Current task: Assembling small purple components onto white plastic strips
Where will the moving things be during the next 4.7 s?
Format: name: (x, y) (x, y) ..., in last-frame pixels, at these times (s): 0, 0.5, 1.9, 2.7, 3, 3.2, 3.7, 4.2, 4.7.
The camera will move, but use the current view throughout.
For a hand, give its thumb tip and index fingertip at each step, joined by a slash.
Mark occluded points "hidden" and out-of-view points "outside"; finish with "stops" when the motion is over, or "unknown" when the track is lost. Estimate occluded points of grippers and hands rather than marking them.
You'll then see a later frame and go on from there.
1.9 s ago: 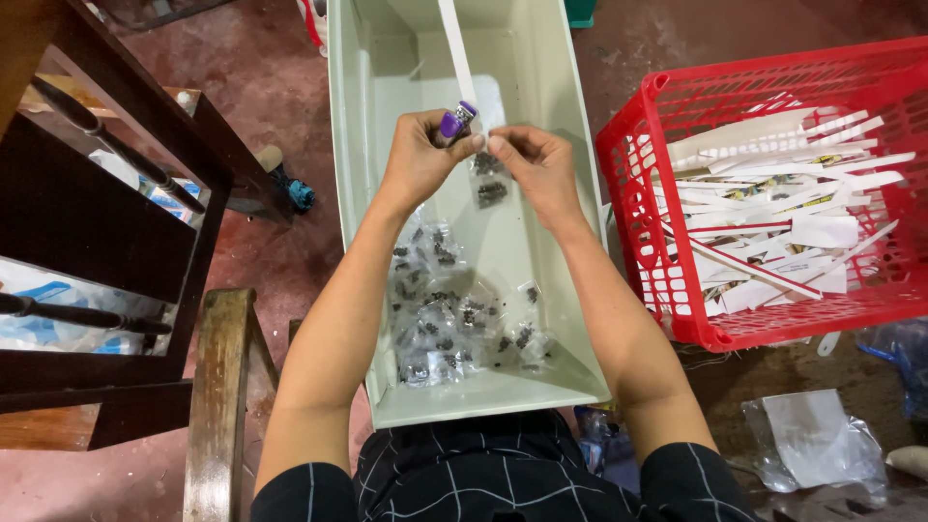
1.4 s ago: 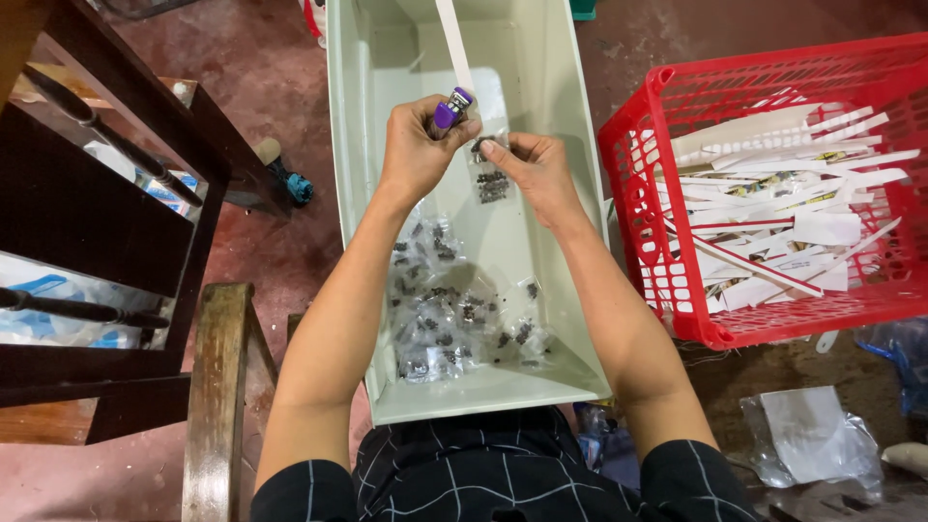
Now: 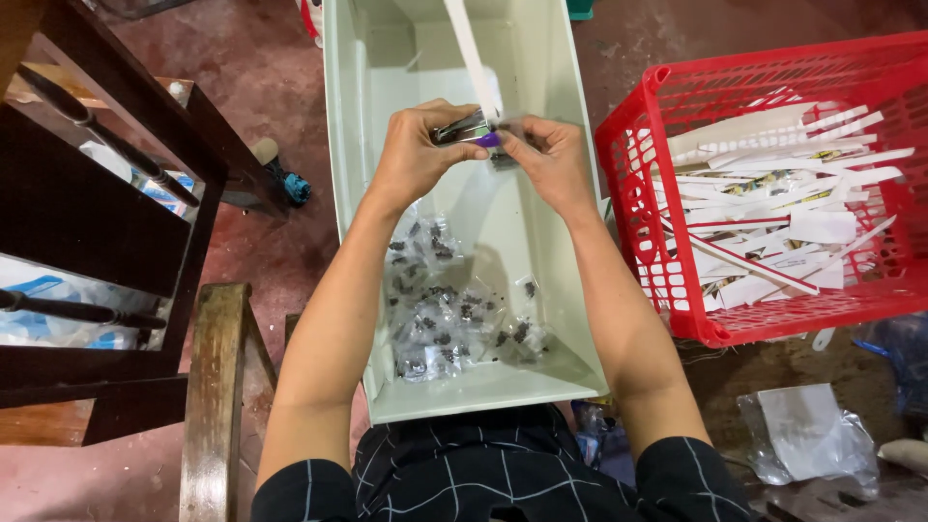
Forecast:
purple stapler: (465, 132) (465, 137) hidden (449, 110) (459, 123) (456, 118) (441, 111) (448, 115) (451, 114)
white strip with stapled packets: (480, 84) (470, 96) hidden (482, 102) (499, 109) (489, 110) (464, 117) (470, 120) (476, 124)
small clear packet of dark bits: hidden hidden (457, 220) (489, 118) (489, 143) (489, 147) (475, 153) (479, 141) (483, 140)
left hand: (492, 154)/(484, 117) (487, 155)/(479, 138) (438, 125)/(424, 130) (468, 124)/(433, 134) (471, 138)/(454, 144) (463, 136)/(440, 140) (460, 121)/(431, 137) (473, 120)/(432, 139) (479, 119)/(444, 141)
right hand: (496, 135)/(495, 131) (487, 150)/(488, 122) (464, 225)/(454, 213) (496, 131)/(503, 122) (490, 144)/(494, 135) (490, 142)/(494, 137) (481, 148)/(481, 138) (466, 162)/(472, 142) (479, 142)/(480, 149)

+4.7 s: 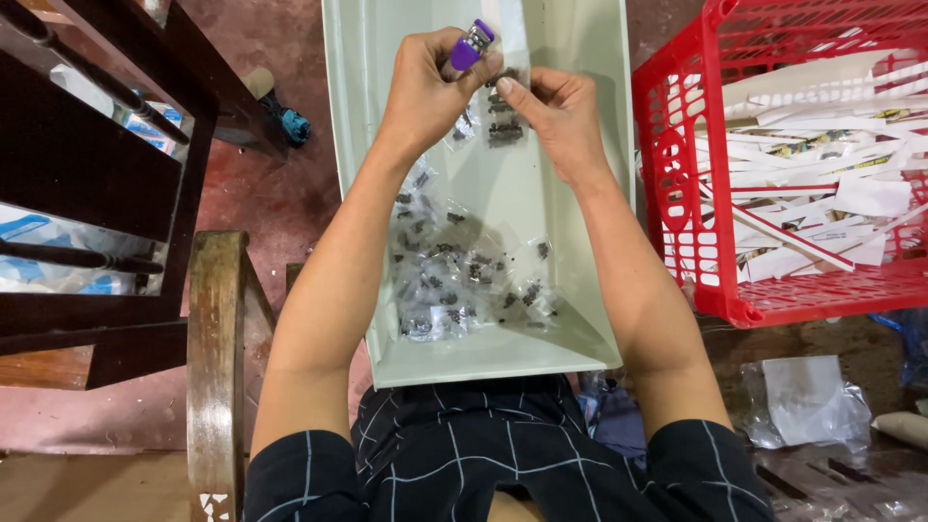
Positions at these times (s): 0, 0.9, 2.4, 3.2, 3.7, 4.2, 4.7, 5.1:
purple stapler: (468, 48) (480, 52) (394, 9) (388, 25) (437, 57) (447, 54) (425, 38) (436, 48)
white strip with stapled packets: (497, 61) (535, 66) (427, 43) outside (455, 8) (482, 14) (435, 1) (461, 15)
small clear packet of dark bits: (505, 81) (532, 69) hidden hidden hidden hidden hidden hidden
small clear packet of dark bits: hidden hidden hidden (472, 115) (493, 80) (483, 83) (523, 63) (492, 96)
left hand: (500, 55)/(459, 81) (503, 81)/(497, 27) (420, 7)/(395, 52) (399, 15)/(399, 34) (444, 76)/(424, 88) (462, 75)/(449, 79) (460, 60)/(442, 61) (476, 62)/(456, 78)
right hand: (500, 84)/(500, 93) (523, 72)/(522, 70) (493, 55)/(490, 57) (473, 111)/(472, 107) (496, 61)/(504, 37) (490, 67)/(486, 55) (533, 41)/(537, 31) (491, 80)/(494, 65)

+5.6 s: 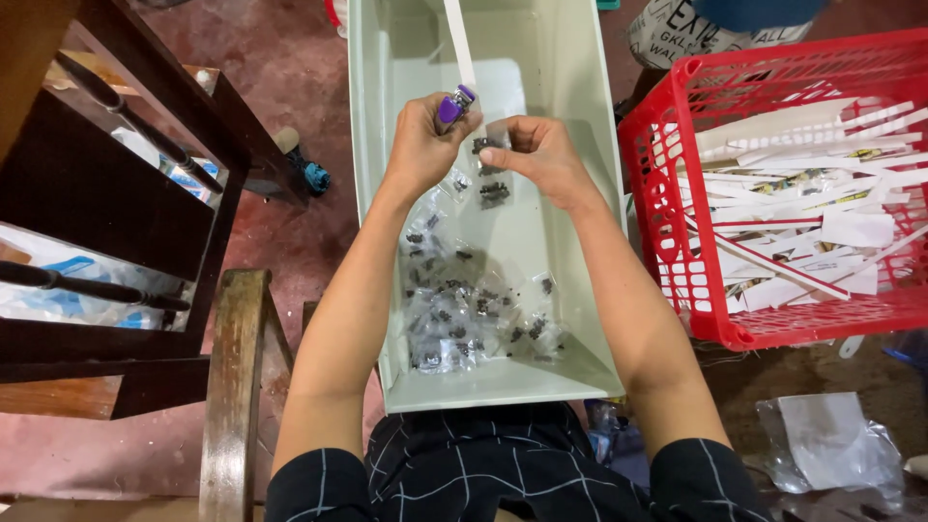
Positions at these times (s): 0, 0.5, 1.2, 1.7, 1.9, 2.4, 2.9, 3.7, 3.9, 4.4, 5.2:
purple stapler: (454, 106) (458, 109) (447, 105) (447, 102) (462, 104) (477, 132) (477, 130) (400, 89) (407, 88) (406, 81) (441, 97)
white strip with stapled packets: (468, 84) (472, 88) (483, 89) (486, 88) (500, 80) (477, 86) (483, 101) (435, 117) (434, 124) (426, 93) (454, 76)
small clear packet of dark bits: (489, 141) (488, 145) (494, 138) (497, 136) (509, 124) (513, 136) (508, 134) hidden hidden hidden hidden
small clear packet of dark bits: hidden hidden hidden hidden hidden hidden hidden hidden hidden (468, 181) (486, 131)
left hand: (479, 115)/(455, 134) (481, 120)/(472, 132) (478, 113)/(449, 134) (481, 114)/(475, 113) (481, 117)/(457, 69) (494, 150)/(494, 124) (495, 145)/(488, 131) (424, 80)/(398, 101) (428, 83)/(406, 84) (432, 77)/(414, 96) (462, 106)/(446, 101)
right hand: (481, 157)/(482, 136) (485, 148)/(483, 141) (492, 142)/(492, 136) (495, 141)/(492, 134) (505, 131)/(506, 121) (501, 142)/(499, 129) (494, 138)/(496, 116) (461, 198)/(459, 186) (475, 206)/(453, 200) (468, 183)/(456, 174) (498, 117)/(492, 120)

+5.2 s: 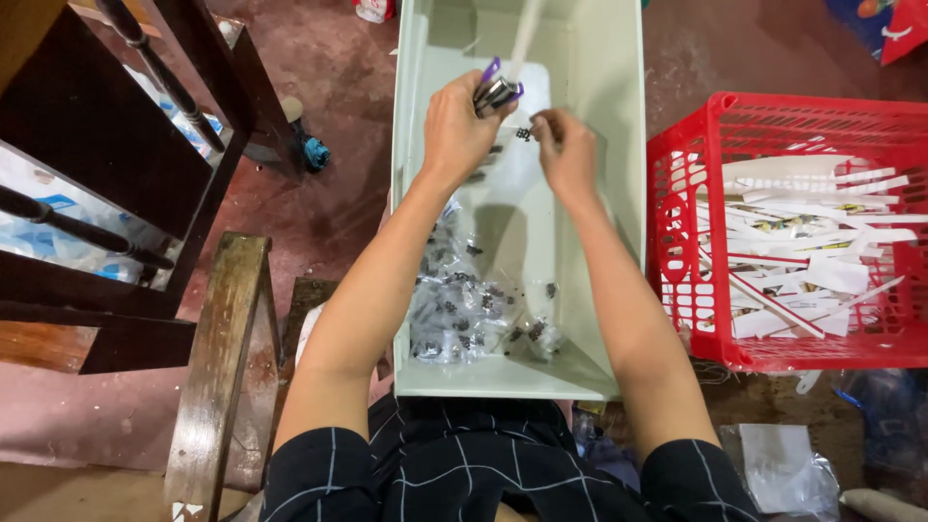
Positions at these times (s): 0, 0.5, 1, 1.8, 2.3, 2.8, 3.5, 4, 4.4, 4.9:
purple stapler: (494, 91) (492, 88) (492, 83) (498, 83) (491, 83) (496, 87) (490, 89) (490, 86) (503, 83) (527, 111)
white strip with stapled packets: (512, 73) (508, 87) (516, 100) (518, 96) (532, 96) (526, 96) (525, 99) (533, 95) (554, 97) (558, 92)
small clear packet of dark bits: (525, 132) (553, 116) (525, 140) (526, 133) (533, 129) (531, 132) (531, 131) (537, 127) (555, 115) (565, 124)
left hand: (513, 103)/(499, 96) (519, 99)/(500, 105) (525, 94)/(498, 105) (532, 98)/(498, 105) (529, 96)/(508, 96) (535, 102)/(513, 94) (531, 105)/(514, 90) (533, 96)/(498, 70) (521, 81)/(500, 53) (549, 133)/(545, 95)
right hand: (540, 121)/(533, 123) (568, 104)/(567, 97) (534, 130)/(528, 125) (528, 135)/(519, 129) (540, 124)/(533, 122) (535, 130)/(530, 134) (531, 133)/(526, 126) (540, 131)/(537, 117) (554, 121)/(554, 110) (560, 126)/(560, 114)

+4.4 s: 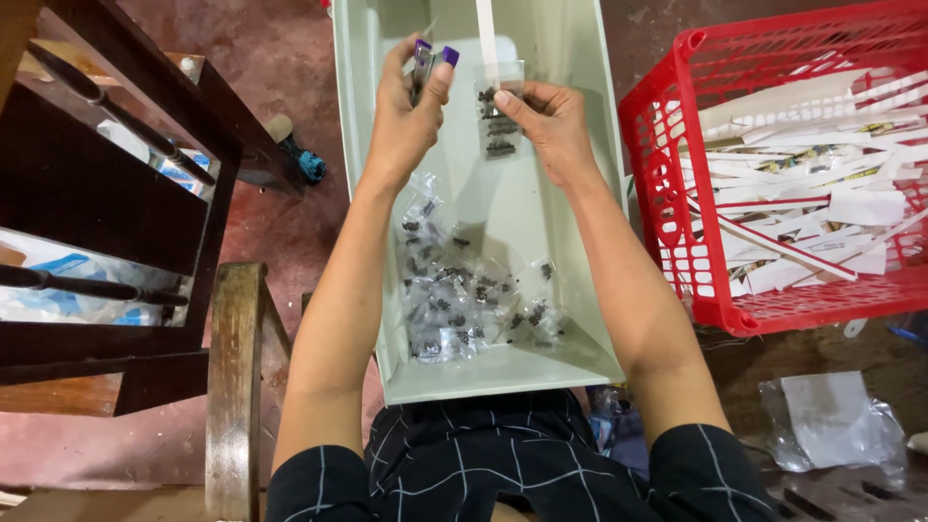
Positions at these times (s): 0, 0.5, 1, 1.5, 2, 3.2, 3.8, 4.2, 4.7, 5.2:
purple stapler: (431, 70) (461, 94) (466, 103) (458, 95) (383, 103) (444, 87) (420, 82) (429, 89) (432, 93) (421, 86)
white strip with stapled packets: (492, 73) (490, 68) (474, 77) (482, 97) hidden (465, 77) (449, 67) (456, 69) (461, 89) (471, 76)
small clear packet of dark bits: hidden hidden hidden hidden (438, 203) (488, 101) (476, 124) (476, 107) (474, 126) (484, 105)
left hand: (443, 65)/(425, 38) (488, 113)/(478, 73) (489, 118)/(481, 87) (475, 102)/(468, 92) (401, 78)/(395, 110) (475, 97)/(448, 113) (464, 82)/(451, 103) (471, 93)/(426, 118) (473, 93)/(440, 120) (464, 84)/(453, 105)
right hand: (497, 98)/(496, 86) (500, 103)/(500, 90) (490, 121)/(491, 85) (487, 109)/(493, 88) (429, 209)/(429, 185) (493, 86)/(491, 85) (484, 110)/(484, 101) (471, 120)/(471, 97) (468, 118)/(501, 132) (478, 107)/(490, 126)

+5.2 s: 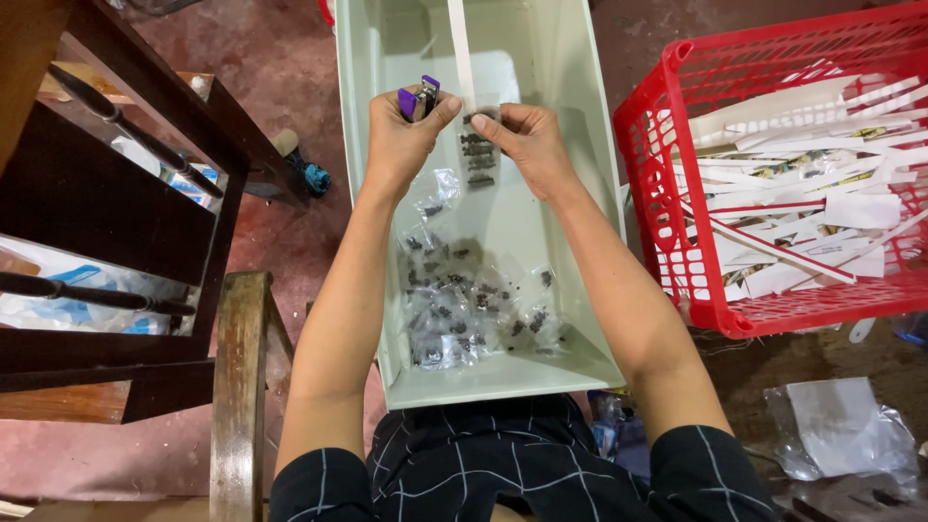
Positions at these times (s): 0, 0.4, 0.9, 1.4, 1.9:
purple stapler: (419, 100) (418, 93) (443, 96) (459, 116) (458, 120)
small clear packet of dark bits: (480, 117) (488, 111) (497, 107) (497, 119) (494, 117)
left hand: (460, 97)/(449, 118) (455, 101)/(447, 84) (466, 108)/(456, 79) (482, 133)/(471, 98) (482, 133)/(476, 111)
right hand: (475, 119)/(486, 137) (484, 115)/(481, 110) (491, 116)/(489, 111) (485, 119)/(481, 117) (483, 126)/(484, 103)

